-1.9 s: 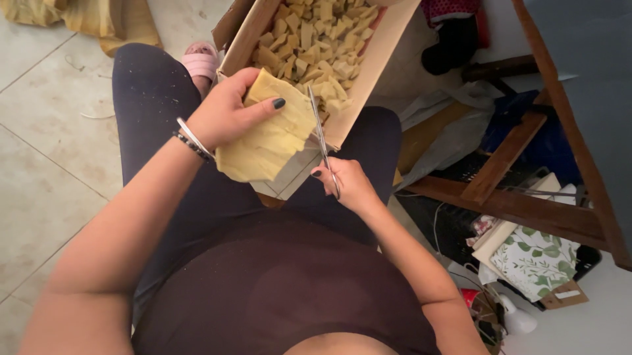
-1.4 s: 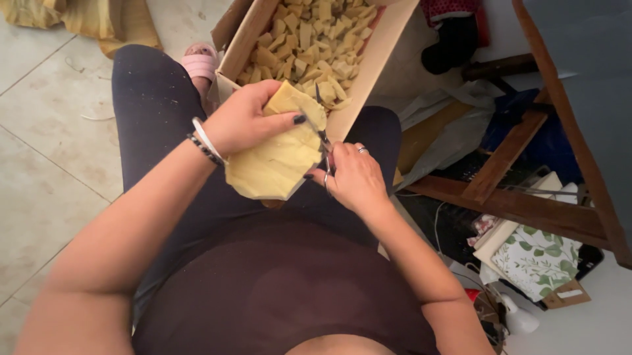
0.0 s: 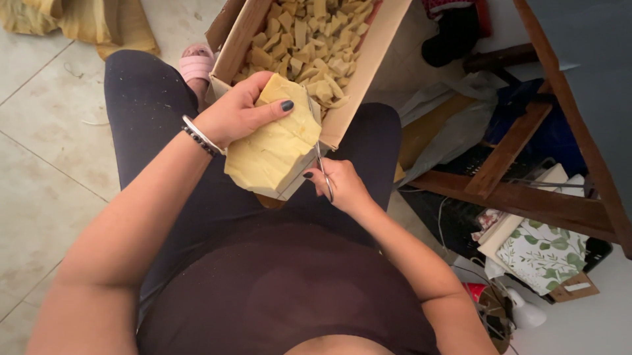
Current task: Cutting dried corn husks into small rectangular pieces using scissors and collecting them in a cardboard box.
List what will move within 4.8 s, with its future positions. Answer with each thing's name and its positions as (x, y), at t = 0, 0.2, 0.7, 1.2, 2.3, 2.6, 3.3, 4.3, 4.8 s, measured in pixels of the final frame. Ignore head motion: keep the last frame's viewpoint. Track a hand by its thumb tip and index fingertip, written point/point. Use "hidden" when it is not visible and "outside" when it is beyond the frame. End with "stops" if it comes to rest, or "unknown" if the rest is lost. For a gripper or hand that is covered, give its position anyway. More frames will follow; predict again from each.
yellow corn husk piece: (275, 140) (272, 138) (258, 123) (276, 137) (263, 134) (277, 143) (266, 139) stops
metal scissors: (320, 158) (320, 158) (344, 137) (344, 153) (337, 137) (327, 134) (338, 139) (322, 157) (322, 150)
left hand: (295, 104)/(291, 92) (291, 103)/(290, 90) (268, 98)/(277, 66) (294, 109)/(298, 89) (284, 114)/(278, 94) (301, 133)/(293, 108) (285, 126)/(284, 106) (288, 123)/(294, 111) (291, 113)/(293, 110)
right hand: (305, 168)/(317, 187) (306, 170)/(320, 188) (331, 169)/(337, 174) (327, 193)/(347, 173) (326, 169)/(345, 166) (317, 172)/(347, 161) (328, 171)/(342, 169) (315, 193)/(332, 179) (311, 174)/(323, 183)

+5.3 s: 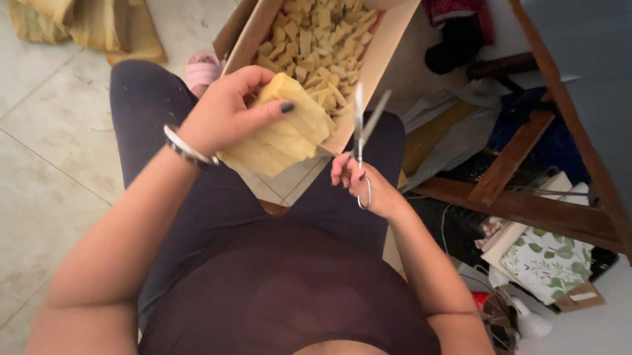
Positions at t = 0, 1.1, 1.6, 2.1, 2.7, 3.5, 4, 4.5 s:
yellow corn husk piece: (279, 130) (262, 113) (251, 121) (257, 114) (261, 115) (254, 108) (254, 108) (253, 101)
metal scissors: (360, 146) (372, 125) (319, 149) (322, 148) (323, 157) (319, 158) (318, 154) (320, 160)
left hand: (290, 110)/(282, 92) (286, 144)/(283, 142) (275, 154)/(271, 158) (276, 143)/(272, 147) (278, 146)/(278, 144) (280, 137)/(280, 135) (281, 134)/(279, 136) (279, 127)/(281, 125)
right hand: (359, 168)/(335, 178) (337, 150)/(350, 150) (299, 184)/(329, 177) (309, 172)/(323, 183) (311, 179)/(319, 184) (304, 184)/(319, 183) (305, 175)/(315, 197) (316, 184)/(314, 190)

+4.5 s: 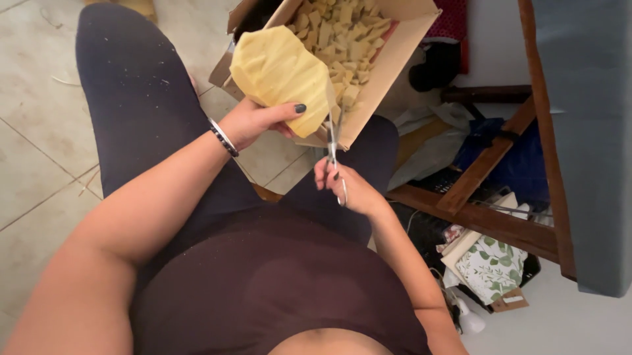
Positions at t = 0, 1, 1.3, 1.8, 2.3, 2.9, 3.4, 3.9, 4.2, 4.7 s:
yellow corn husk piece: (283, 77) (290, 87) (301, 102) (294, 96) (291, 86) (294, 96) (290, 79) stops
metal scissors: (333, 148) (339, 151) (337, 147) (331, 142) (346, 148) (330, 154) (344, 145) (332, 143) (331, 145) (338, 150)
left hand: (306, 108)/(305, 107) (307, 122)/(303, 117) (307, 134)/(305, 132) (306, 129)/(305, 122) (309, 121)/(311, 108) (305, 132)/(309, 121) (314, 115)/(312, 108) (316, 122)/(313, 120) (314, 116)/(308, 115) (316, 115)/(314, 104)
right hand: (330, 170)/(318, 177) (328, 172)/(332, 177) (320, 167)/(331, 168) (317, 160)/(323, 185) (342, 171)/(329, 178) (320, 158)/(321, 185) (328, 167)/(335, 173) (313, 162)/(336, 168) (316, 159)/(325, 177) (321, 173)/(330, 168)

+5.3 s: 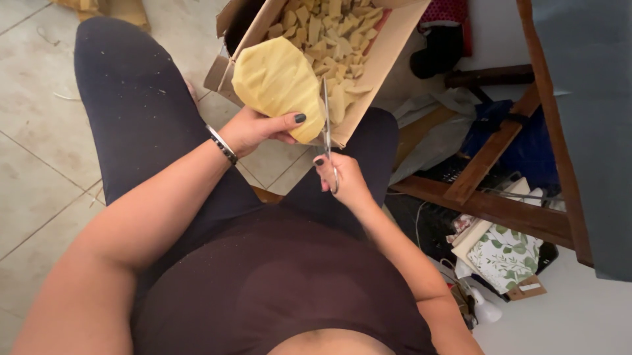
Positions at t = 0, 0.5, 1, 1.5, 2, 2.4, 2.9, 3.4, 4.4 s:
yellow corn husk piece: (279, 86) (279, 83) (275, 79) (288, 109) (295, 109) (280, 113) (294, 130) (286, 110) (272, 110)
metal scissors: (328, 138) (325, 150) (324, 140) (357, 110) (355, 133) (341, 138) (333, 141) (323, 132) (319, 143)
left hand: (305, 117)/(304, 106) (303, 113)/(304, 100) (301, 108)/(301, 96) (309, 143)/(309, 114) (275, 113)/(293, 97) (265, 127)/(279, 102) (292, 158)/(289, 135) (287, 133)/(279, 114) (265, 130)/(265, 106)
right hand: (317, 156)/(322, 178) (313, 173)/(315, 176) (316, 155)/(316, 180) (324, 135)/(332, 120) (336, 141)/(346, 131) (330, 152)/(345, 141) (314, 173)/(339, 164) (314, 157)/(332, 170) (309, 167)/(325, 174)

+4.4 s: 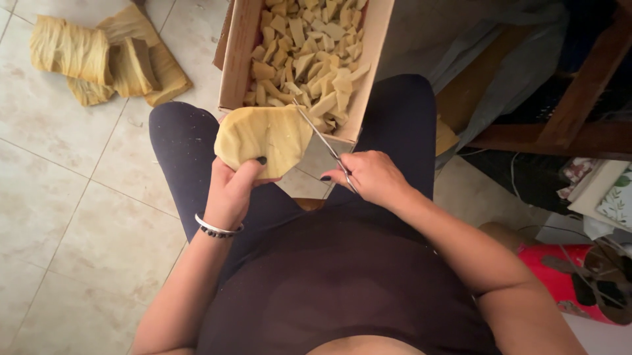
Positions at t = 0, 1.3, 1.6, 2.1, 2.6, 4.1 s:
yellow corn husk piece: (264, 140) (260, 133) (251, 132) (256, 134) (256, 132) (272, 134)
left hand: (262, 161)/(257, 139) (253, 152)/(250, 130) (246, 152)/(243, 132) (257, 153)/(253, 140) (251, 150)/(249, 129) (268, 156)/(264, 131)
right hand: (325, 176)/(348, 175) (318, 170)/(333, 180) (327, 177)/(336, 178) (314, 178)/(333, 183) (323, 168)/(340, 179) (320, 184)/(329, 182)

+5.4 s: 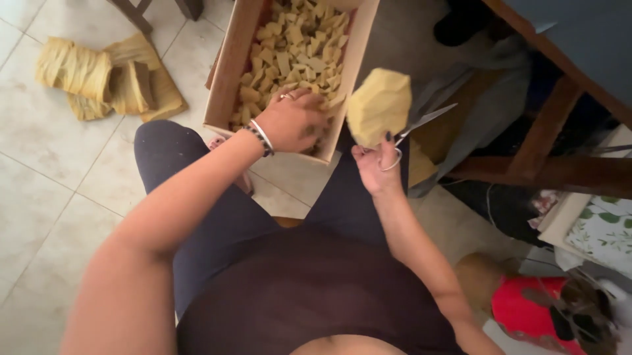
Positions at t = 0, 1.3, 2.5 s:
yellow corn husk piece: (379, 106) (362, 99) (322, 94)
metal scissors: (405, 133) (396, 114) (374, 118)
left hand: (314, 137)/(322, 122) (288, 123)/(312, 95) (314, 159)/(308, 113)
right hand: (387, 129)/(376, 123) (379, 116)/(369, 113) (335, 122)/(336, 116)

